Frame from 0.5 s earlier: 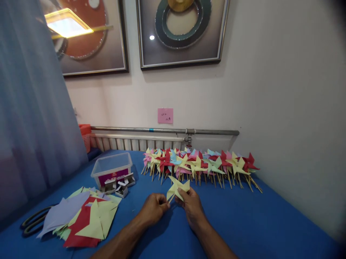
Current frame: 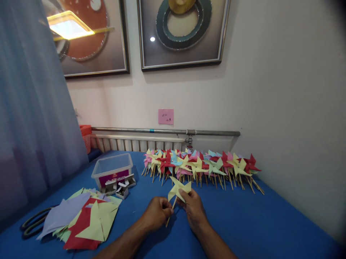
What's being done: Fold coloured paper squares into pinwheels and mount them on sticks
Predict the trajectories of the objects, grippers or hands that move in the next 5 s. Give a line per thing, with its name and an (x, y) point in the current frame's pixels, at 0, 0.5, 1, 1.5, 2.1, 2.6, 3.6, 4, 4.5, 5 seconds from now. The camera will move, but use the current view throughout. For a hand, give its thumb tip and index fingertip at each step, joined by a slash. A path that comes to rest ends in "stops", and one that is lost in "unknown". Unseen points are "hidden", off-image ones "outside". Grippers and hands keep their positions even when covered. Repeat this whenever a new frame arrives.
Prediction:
pale yellow paper pinwheel on a stick: (178, 191) (165, 180) (167, 180) (170, 179) (166, 181) (165, 178) (169, 179) (166, 179) (166, 180) (166, 182)
left hand: (174, 210)/(171, 212) (167, 195)/(163, 196) (169, 197)/(165, 197) (169, 199)/(166, 199) (170, 198)/(167, 200) (169, 196)/(166, 199) (171, 197)/(168, 199) (171, 198)/(167, 200) (171, 198)/(168, 201) (173, 200)/(167, 201)
right hand: (178, 187)/(179, 186) (166, 197)/(169, 202) (164, 203)/(168, 208) (166, 202)/(166, 208) (165, 203)/(169, 208) (165, 201)/(167, 208) (166, 202)/(166, 210) (167, 204)/(166, 208) (168, 204)/(167, 208) (170, 206)/(168, 209)

